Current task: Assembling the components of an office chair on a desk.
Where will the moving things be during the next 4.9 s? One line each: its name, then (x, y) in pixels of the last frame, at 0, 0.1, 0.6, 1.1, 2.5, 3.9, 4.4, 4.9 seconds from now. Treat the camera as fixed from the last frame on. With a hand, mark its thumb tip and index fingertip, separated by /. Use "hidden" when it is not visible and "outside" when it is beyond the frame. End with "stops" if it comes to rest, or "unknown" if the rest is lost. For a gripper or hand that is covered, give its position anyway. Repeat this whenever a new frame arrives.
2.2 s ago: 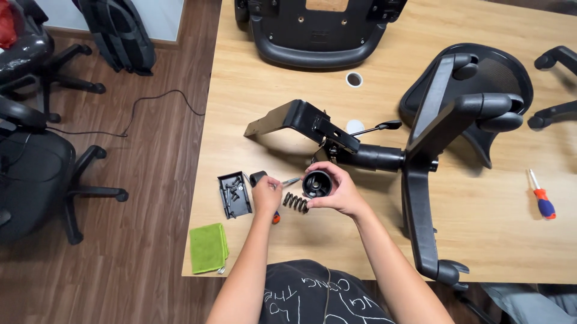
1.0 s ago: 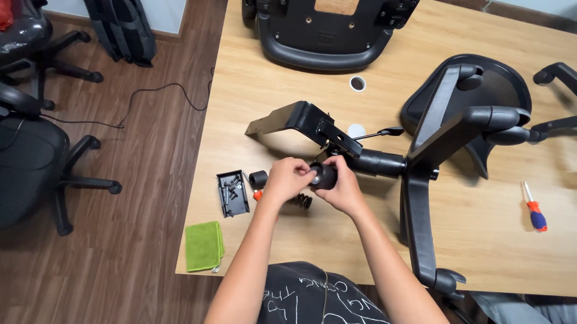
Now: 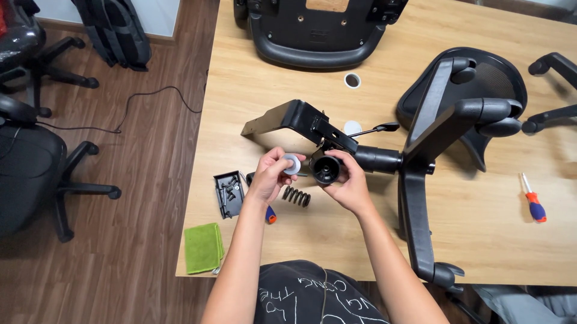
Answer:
black cup-shaped tension knob: (326, 170) (330, 169) (330, 172) (317, 170) (327, 182) (359, 113) (352, 132) (333, 163)
round metal washer: (291, 164) (293, 162) (311, 162) (314, 170) (327, 185) (355, 112) (349, 132) (332, 166)
long silver bolt: hidden hidden hidden hidden hidden (317, 105) (303, 142) (287, 186)
left hand: (291, 160)/(282, 164) (294, 160)/(283, 163) (317, 176)/(314, 149) (319, 185)/(313, 162) (284, 198)/(294, 185) (320, 130)/(326, 117) (297, 140)/(299, 134) (289, 190)/(285, 191)
right hand: (318, 181)/(326, 154) (318, 183)/(327, 155) (318, 187)/(323, 156) (311, 183)/(316, 156) (321, 197)/(328, 171) (343, 119)/(361, 103) (336, 141)/(355, 122) (323, 175)/(336, 151)

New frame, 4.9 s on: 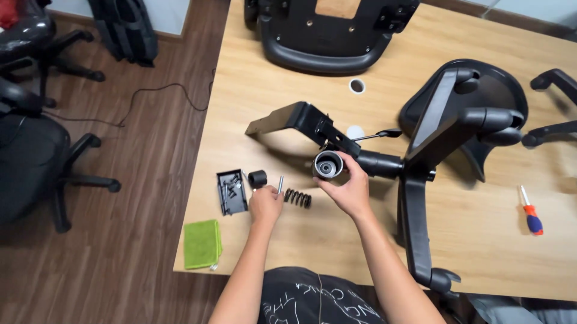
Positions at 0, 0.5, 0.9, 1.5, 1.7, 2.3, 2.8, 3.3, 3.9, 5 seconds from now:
black cup-shaped tension knob: (327, 166) (347, 195) (354, 205) (349, 200) (353, 187) (339, 188) (340, 193) (319, 196) (338, 195) (306, 206)
dark coil spring: (298, 198) (298, 198) (302, 203) (309, 184) (311, 177) (327, 185) (337, 191) (328, 177) (344, 181) (314, 202)
round metal washer: (326, 168) (341, 191) (346, 200) (345, 195) hidden hidden hidden hidden hidden hidden
long silver bolt: (280, 186) (281, 196) (281, 203) (280, 223) (280, 223) (280, 223) (280, 223) (280, 223) (280, 223) (273, 174)
left hand: (283, 191)/(278, 192) (276, 199)/(272, 192) (286, 203)/(293, 188) (303, 192)/(300, 186) (305, 181)/(298, 169) (326, 188)/(320, 168) (339, 197)/(336, 174) (316, 176)/(309, 167) (273, 173)/(273, 176) (278, 179)/(277, 183)
right hand: (317, 178)/(331, 154) (331, 202)/(343, 176) (337, 210)/(349, 184) (336, 204)/(350, 180) (339, 195)/(352, 170) (326, 194)/(343, 169) (326, 202)/(335, 172) (322, 186)/(320, 170) (336, 185)/(338, 172) (306, 207)/(309, 195)

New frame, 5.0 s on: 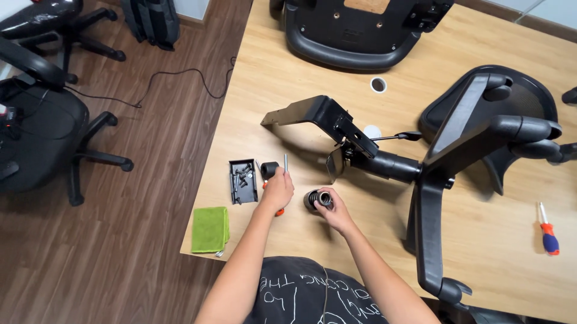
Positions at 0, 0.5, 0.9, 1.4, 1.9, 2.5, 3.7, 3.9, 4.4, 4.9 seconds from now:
dark coil spring: (324, 199) (316, 190) (316, 190) (316, 190) (316, 190) hidden hidden hidden hidden hidden
long silver bolt: (286, 167) (255, 159) (242, 155) (243, 151) (274, 149) (281, 155) (300, 158) (302, 159) (307, 158) (325, 152)
short black plastic sleeve: (270, 170) (270, 170) (269, 164) (274, 165) (324, 187) (322, 197) stops
black L-shaped metal backrest bracket: (321, 109) (321, 109) (321, 109) (321, 109) (321, 109) (321, 109) (315, 110) (314, 104) (289, 120) (286, 125)
left hand: (289, 173)/(287, 177) (257, 165)/(260, 166) (248, 164)/(252, 163) (250, 163)/(252, 160) (274, 158)/(278, 158) (281, 159)/(284, 158) (299, 160)/(302, 156) (300, 160)/(301, 159) (304, 163)/(307, 159) (304, 141)/(309, 145)
right hand: (314, 203)/(319, 192) (310, 196)/(316, 171) (278, 180)/(270, 158) (274, 176)/(274, 157) (318, 197)/(325, 176) (316, 207)/(323, 187) (346, 150)/(343, 142) (347, 146)/(344, 140) (329, 164)/(324, 155) (325, 167)/(321, 160)

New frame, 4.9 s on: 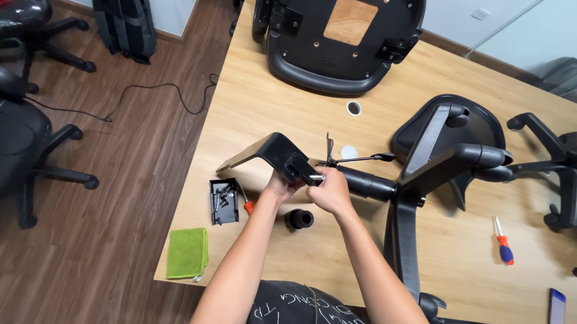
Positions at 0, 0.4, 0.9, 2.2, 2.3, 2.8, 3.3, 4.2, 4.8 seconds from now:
black cup-shaped tension knob: (295, 221) (295, 221) (295, 221) (299, 222) (299, 223) (342, 204) (364, 202) (372, 183) (336, 179)
long silver bolt: (316, 177) (334, 171) (334, 163) (323, 151) (326, 150) (327, 158) (327, 162) (325, 176) hidden
short black plastic sleeve: (304, 219) (304, 219) (304, 219) (307, 221) (308, 221) (344, 190) (363, 178) (351, 181) (320, 179)
black L-shaped metal backrest bracket: (275, 147) (283, 140) (282, 136) (280, 134) (281, 134) (282, 138) (282, 141) (289, 148) (287, 149)
left hand: (291, 162)/(296, 166) (280, 145)/(307, 149) (297, 147)/(306, 154) (304, 142)/(307, 146) (304, 144)/(307, 148) (306, 149)/(308, 153) (307, 151)/(308, 157) (314, 162)/(315, 165) (312, 164)/(313, 169)
right hand: (313, 189)/(310, 182) (311, 180)/(310, 167) (313, 174)/(314, 169) (297, 235)/(305, 209) (297, 234)/(305, 210) (330, 217)/(346, 192) (374, 208)/(364, 178) (354, 192)/(364, 165) (331, 192)/(336, 162)

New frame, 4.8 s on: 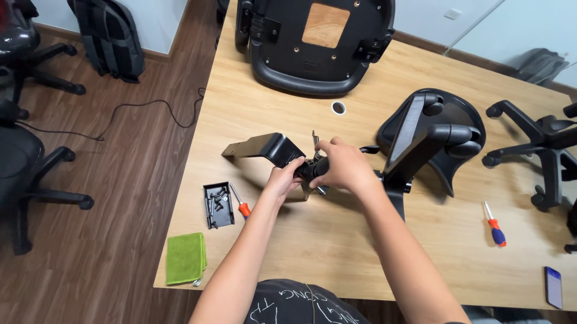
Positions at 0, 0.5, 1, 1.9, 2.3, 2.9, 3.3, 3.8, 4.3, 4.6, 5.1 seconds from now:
black cup-shaped tension knob: (325, 168) (330, 164) (332, 164) (332, 163) (331, 159) (329, 164) (329, 161) (333, 164) (336, 176) (338, 190) (340, 215)
dark coil spring: hidden hidden hidden hidden hidden hidden hidden hidden (314, 176) (320, 185) (323, 210)
short black plastic sleeve: (309, 169) (306, 165) (306, 165) (304, 165) (304, 165) (303, 166) (305, 167) (305, 168) (305, 175) (309, 184) (310, 207)
black L-shaped metal backrest bracket: (278, 146) (274, 141) (273, 140) (274, 139) (274, 140) (274, 140) (276, 140) (276, 141) (278, 144) (286, 148) (296, 166)
left hand: (302, 159)/(303, 165) (298, 151)/(301, 157) (297, 151)/(301, 157) (296, 149)/(300, 156) (297, 151)/(300, 155) (297, 151)/(299, 156) (299, 152)/(302, 159) (299, 152)/(301, 161) (301, 159)/(302, 170) (306, 167)/(302, 180) (308, 187)/(299, 195)
right hand: (321, 181)/(324, 153) (321, 176)/(328, 153) (325, 179)/(325, 152) (328, 180)/(330, 149) (324, 166)/(330, 137) (324, 179)/(323, 149) (321, 173)/(326, 144) (331, 175)/(333, 147) (338, 191)/(339, 162) (333, 200)/(339, 177) (335, 216)/(338, 202)

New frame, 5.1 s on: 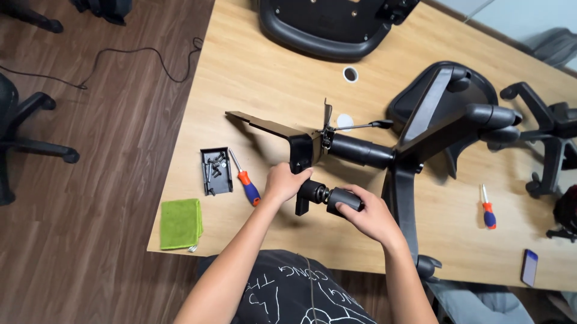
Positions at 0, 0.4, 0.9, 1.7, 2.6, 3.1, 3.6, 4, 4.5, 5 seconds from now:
black cup-shaped tension knob: (344, 202) (338, 217) (329, 230) (335, 229) (331, 234) (339, 229) (348, 227) (346, 226) (336, 223) (349, 228)
dark coil spring: (325, 195) (324, 207) (315, 217) (322, 216) stops
round metal washer: hidden hidden hidden hidden (288, 241) (288, 241) (308, 235) (324, 229) (337, 228) (349, 228)
short black plastic sleeve: (312, 191) (313, 200) (307, 211) (314, 208) (311, 213) (319, 211) stops
black L-shaped metal backrest bracket: (299, 146) (295, 154) (296, 165) (302, 160) (313, 172) (317, 170) stops
left hand: (311, 169)/(300, 177) (312, 179)/(305, 187) (309, 191)/(300, 193) (294, 191)/(297, 192) (297, 205)/(296, 202) (300, 221)/(301, 216) (301, 234)/(302, 236) (321, 227)/(321, 223) (335, 220)/(337, 217) (308, 188)/(307, 186)
right hand: (340, 204)/(343, 189) (327, 228)/(325, 204) (320, 232)/(321, 216) (334, 218)/(330, 216) (330, 232)/(319, 222) (334, 232)/(329, 214) (344, 232)/(341, 216) (345, 238)/(343, 214) (333, 239)/(332, 208) (349, 220)/(346, 215)

